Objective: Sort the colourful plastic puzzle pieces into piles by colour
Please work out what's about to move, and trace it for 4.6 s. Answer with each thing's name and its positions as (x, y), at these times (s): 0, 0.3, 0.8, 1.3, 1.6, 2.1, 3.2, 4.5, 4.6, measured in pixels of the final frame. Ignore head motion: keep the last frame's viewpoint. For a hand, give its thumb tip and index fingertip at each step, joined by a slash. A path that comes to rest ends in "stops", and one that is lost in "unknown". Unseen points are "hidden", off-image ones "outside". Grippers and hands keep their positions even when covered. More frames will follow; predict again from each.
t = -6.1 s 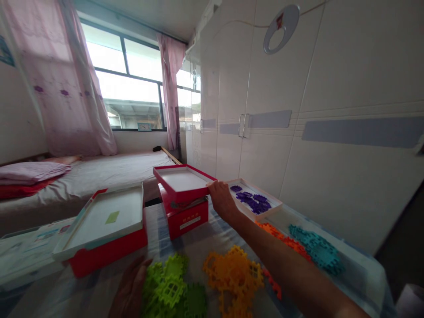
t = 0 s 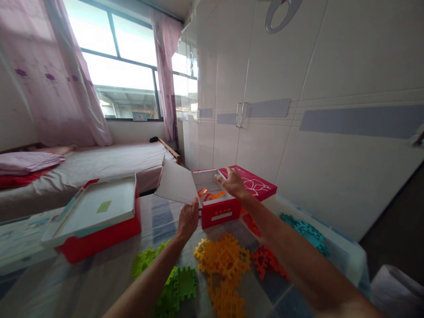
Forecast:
bunch of orange puzzle pieces: (252, 224) (254, 218) (254, 219) (243, 181) (207, 192) (207, 192) (207, 192) hidden hidden
bunch of red-orange puzzle pieces: (267, 262) (267, 262) (267, 262) (267, 262) (267, 262) (267, 262) (271, 257) (212, 195) (212, 195)
left hand: (197, 198)/(201, 209) (198, 198)/(202, 208) (198, 198)/(203, 207) (193, 196)/(199, 207) (194, 198)/(198, 207) (199, 199)/(201, 208) (201, 220)/(205, 224) (206, 293)/(216, 275) (206, 293)/(216, 276)
right hand: (218, 177)/(225, 169) (250, 221)/(257, 205) (254, 223)/(250, 214) (240, 174)/(238, 176) (238, 181)/(238, 179) (252, 209)/(253, 212) (260, 272)/(263, 232) (220, 176)/(224, 172) (224, 179)/(226, 174)

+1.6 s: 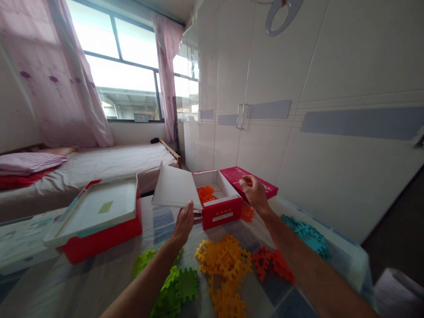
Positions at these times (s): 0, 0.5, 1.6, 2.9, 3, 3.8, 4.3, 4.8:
bunch of red-orange puzzle pieces: (272, 264) (272, 264) (273, 258) (214, 196) (214, 196) hidden hidden hidden
left hand: (195, 199)/(199, 208) (201, 200)/(203, 209) (203, 221)/(206, 225) (207, 294)/(218, 276) (207, 294)/(218, 277) (217, 191)/(217, 167) (241, 198)/(246, 190) (248, 192)/(240, 192)
right hand: (239, 182)/(240, 180) (253, 210)/(254, 213) (262, 273)/(264, 234) (221, 177)/(225, 173) (226, 180)/(227, 175) (243, 208)/(244, 194) (241, 210)/(242, 193) (240, 211)/(241, 195)

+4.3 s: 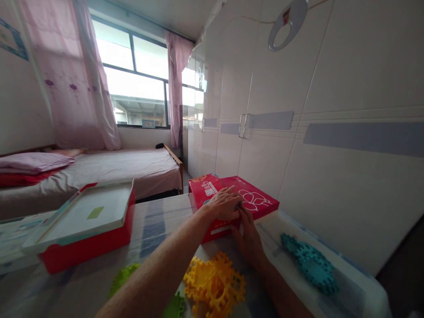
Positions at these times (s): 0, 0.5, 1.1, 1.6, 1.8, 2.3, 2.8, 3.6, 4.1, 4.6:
red cardboard box with hinged lid: (213, 209) (211, 209) (210, 212) (209, 217) (208, 217) (204, 220) (205, 220) (203, 217) (214, 209) (220, 206)
left hand: (237, 212)/(244, 202) (245, 205)/(237, 205) (234, 196)/(237, 196) (227, 190)/(225, 195) (225, 189)/(223, 195) (217, 188)/(215, 187) (209, 184)/(203, 181) (193, 196)/(184, 189) (209, 198)/(204, 194) (183, 216)/(181, 200)
right hand: (236, 225)/(239, 206) (236, 226)/(238, 208) (235, 225)/(240, 206) (236, 224)/(237, 206) (235, 225)/(235, 205) (230, 226)/(232, 208) (229, 227)/(231, 208) (230, 230)/(230, 209) (238, 226)/(238, 205) (237, 223)/(244, 203)

